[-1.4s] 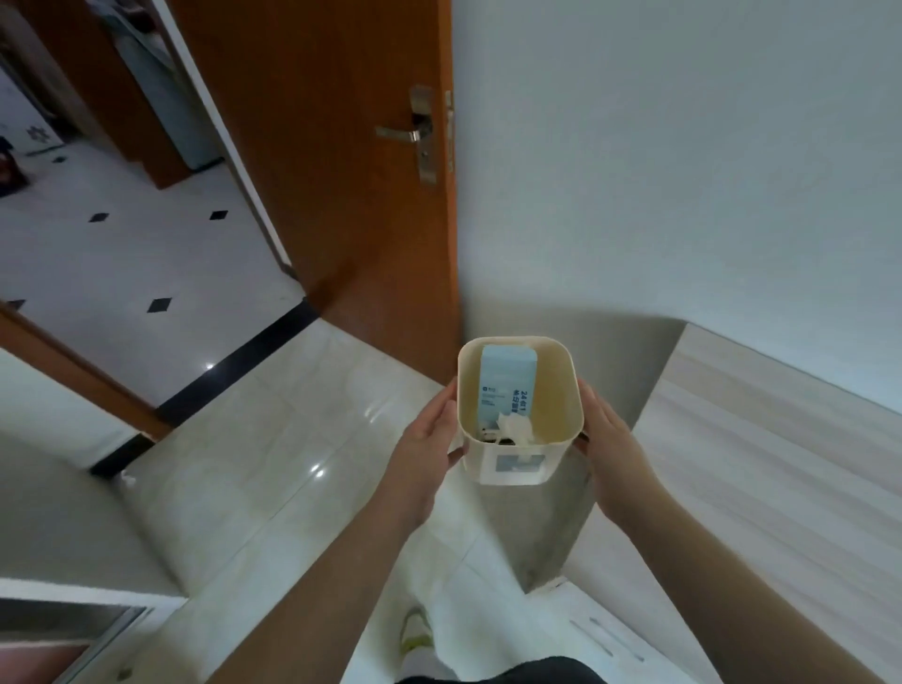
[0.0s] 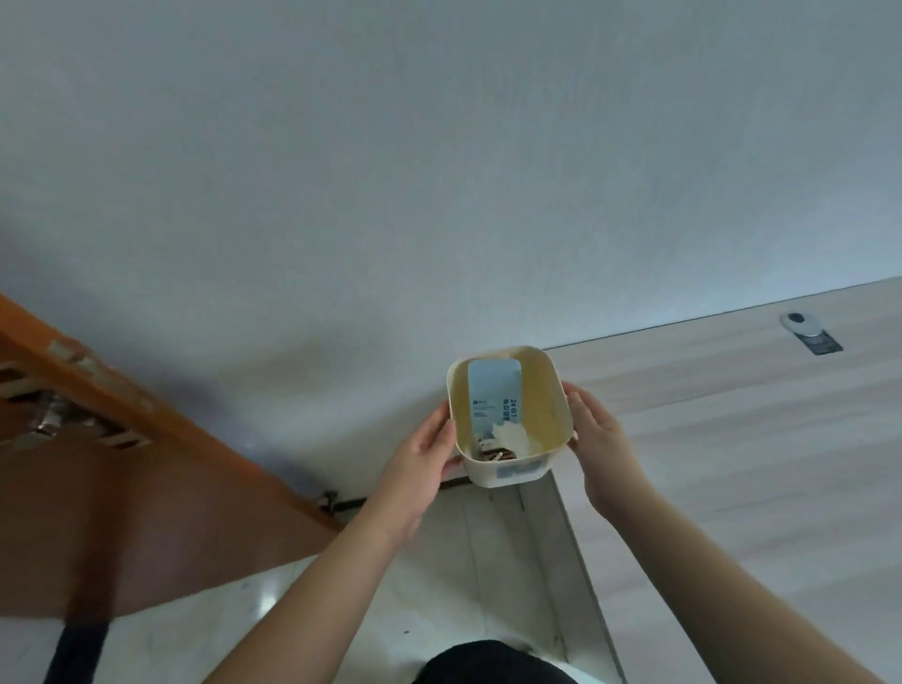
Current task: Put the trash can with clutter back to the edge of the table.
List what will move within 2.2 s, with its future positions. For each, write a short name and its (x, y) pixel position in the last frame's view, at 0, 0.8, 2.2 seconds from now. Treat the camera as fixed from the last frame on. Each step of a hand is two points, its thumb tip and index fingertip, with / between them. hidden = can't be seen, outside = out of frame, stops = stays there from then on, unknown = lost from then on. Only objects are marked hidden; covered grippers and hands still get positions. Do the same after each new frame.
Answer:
small cream trash can with clutter: (509, 416) (549, 349) (570, 331)
left hand: (454, 419)/(461, 398) (500, 334)/(526, 338) (527, 323)/(544, 332)
right hand: (566, 397)/(537, 388) (611, 341)/(579, 348) (619, 309)/(601, 319)

